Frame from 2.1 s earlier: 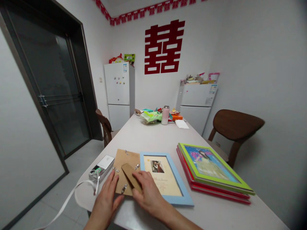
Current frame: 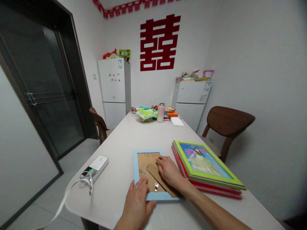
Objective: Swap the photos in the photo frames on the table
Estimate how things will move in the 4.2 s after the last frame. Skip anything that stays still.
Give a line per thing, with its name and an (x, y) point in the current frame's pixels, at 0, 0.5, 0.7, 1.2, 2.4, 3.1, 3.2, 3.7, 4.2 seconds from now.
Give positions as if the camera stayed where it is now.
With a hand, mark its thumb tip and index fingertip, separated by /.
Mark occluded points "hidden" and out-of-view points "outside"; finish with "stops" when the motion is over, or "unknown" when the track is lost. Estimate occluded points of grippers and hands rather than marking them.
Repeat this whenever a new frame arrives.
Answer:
left hand: (152, 201)/(151, 187) (153, 204)/(151, 190) (153, 203)/(151, 189) (152, 206)/(151, 192) (153, 209)/(152, 196) (151, 206)/(152, 198) (151, 206)/(152, 198) (151, 206)/(151, 198) (156, 200)/(156, 195)
right hand: (159, 164)/(156, 164) (147, 154)/(146, 155) (147, 154)/(145, 155) (148, 154)/(147, 154) (142, 174)/(142, 177) (161, 194)/(156, 196) (162, 194)/(156, 196) (159, 193)/(155, 195) (182, 180)/(175, 174)

